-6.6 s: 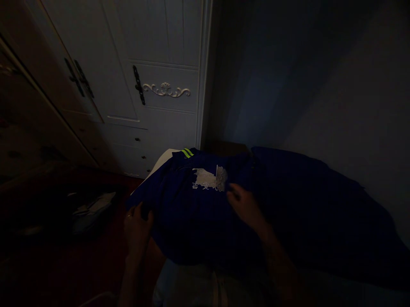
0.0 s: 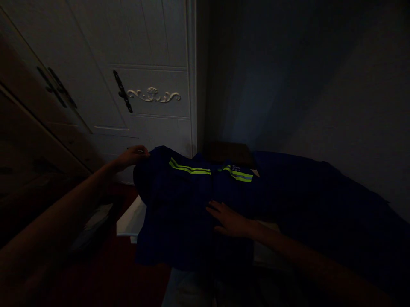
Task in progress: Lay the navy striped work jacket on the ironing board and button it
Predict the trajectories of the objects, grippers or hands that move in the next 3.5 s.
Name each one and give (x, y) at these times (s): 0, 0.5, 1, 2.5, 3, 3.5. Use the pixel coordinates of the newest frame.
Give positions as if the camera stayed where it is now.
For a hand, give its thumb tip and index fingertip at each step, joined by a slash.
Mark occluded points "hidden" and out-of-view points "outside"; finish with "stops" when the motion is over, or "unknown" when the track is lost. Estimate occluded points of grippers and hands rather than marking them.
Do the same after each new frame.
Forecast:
left hand: (150, 156)/(146, 156) (149, 182)/(146, 183) (130, 161)/(127, 155) (207, 179)/(207, 182) (212, 191)/(212, 190) (206, 189)/(210, 193)
right hand: (216, 232)/(205, 209) (219, 231)/(210, 212) (221, 230)/(211, 213) (208, 161)/(211, 160) (197, 165)/(196, 158) (193, 179)/(192, 170)

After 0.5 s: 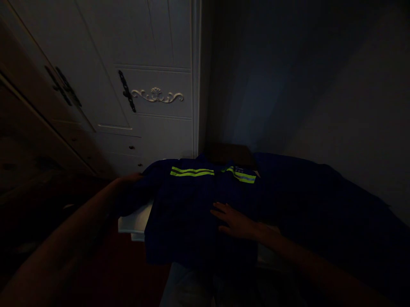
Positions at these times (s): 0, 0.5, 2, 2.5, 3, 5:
navy work jacket with yellow reflective stripes: (202, 209) (203, 211) (203, 206) (203, 210) (203, 211) (209, 227)
left hand: (151, 180)/(148, 181) (134, 160)/(131, 153) (208, 179)/(209, 182) (213, 191)/(213, 190) (208, 189)/(211, 192) (204, 276)/(208, 272)
right hand: (220, 230)/(210, 212) (222, 230)/(212, 213) (210, 161)/(212, 161) (198, 165)/(198, 158) (195, 179)/(194, 170) outside/(263, 293)

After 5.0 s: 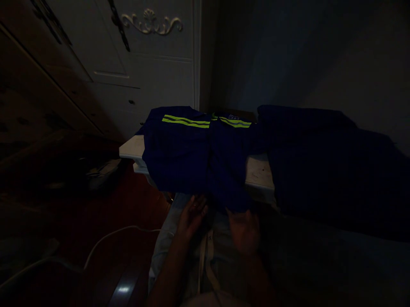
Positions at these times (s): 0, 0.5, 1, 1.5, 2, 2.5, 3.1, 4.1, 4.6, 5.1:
navy work jacket with yellow reflective stripes: (200, 158) (200, 159) (201, 161) (199, 165) (198, 162) (196, 163) (197, 157) (198, 166) stops
left hand: (194, 197)/(197, 195) (195, 196)/(196, 195) (191, 197)/(194, 195) (184, 214)/(180, 208) (170, 214)/(169, 213) (183, 206)/(179, 200) (196, 150)/(198, 150) (184, 204)/(181, 204) (197, 198)/(198, 199) (195, 204)/(192, 197)
right hand: (247, 209)/(240, 200) (211, 204)/(220, 192) (211, 207)/(219, 194) (203, 213)/(207, 202) (205, 215)/(208, 213) (211, 214)/(215, 212) (230, 202)/(227, 196) (226, 214)/(222, 224) (230, 220)/(232, 224) (218, 216)/(222, 212)

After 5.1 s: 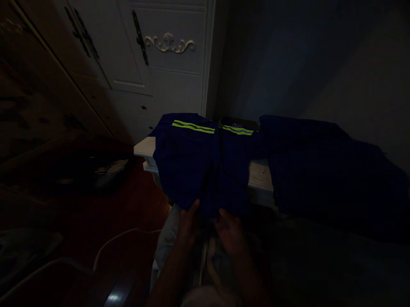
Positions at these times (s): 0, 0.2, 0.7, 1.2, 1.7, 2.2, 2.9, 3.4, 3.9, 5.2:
left hand: (200, 200)/(197, 195) (201, 202)/(194, 197) (201, 213)/(198, 215) (202, 211)/(197, 226) (209, 215)/(204, 227) (201, 209)/(197, 216) (208, 217)/(203, 227) (210, 218)/(207, 223) (211, 219)/(204, 234) (206, 215)/(202, 221)
right hand: (221, 210)/(224, 208) (216, 212)/(220, 206) (225, 220)/(232, 244) (212, 225)/(215, 245) (231, 237)/(228, 241) (211, 207)/(220, 199) (219, 215)/(217, 211) (219, 223)/(217, 217) (216, 225)/(210, 218) (214, 217)/(211, 210)

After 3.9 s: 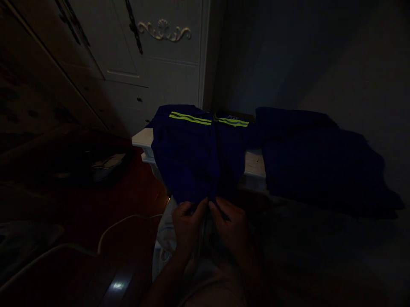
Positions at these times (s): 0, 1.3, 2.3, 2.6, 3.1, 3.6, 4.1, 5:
left hand: (207, 200)/(201, 213) (202, 196)/(199, 202) (207, 196)/(203, 198) (204, 195)/(201, 197) (204, 197)/(200, 199) (206, 198)/(201, 205) (199, 195)/(195, 205) (203, 194)/(197, 201)

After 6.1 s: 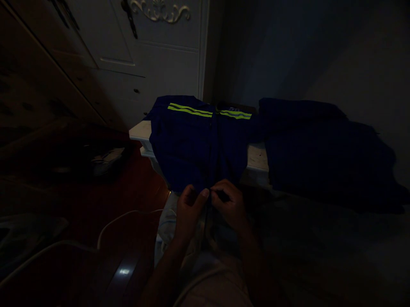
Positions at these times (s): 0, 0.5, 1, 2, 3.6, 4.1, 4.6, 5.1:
left hand: (207, 190)/(202, 195) (210, 196)/(206, 198) (204, 191)/(196, 193) (195, 179)/(200, 176) (207, 173)/(196, 169) (206, 171)/(199, 167) (209, 169)/(200, 164) (209, 169)/(201, 163)
right hand: (212, 192)/(210, 194) (215, 194)/(212, 195) (217, 186)/(216, 182) (210, 176)/(210, 172) (217, 175)/(212, 168) (212, 173)/(214, 160) (212, 174)/(212, 160) (215, 169)/(213, 162)

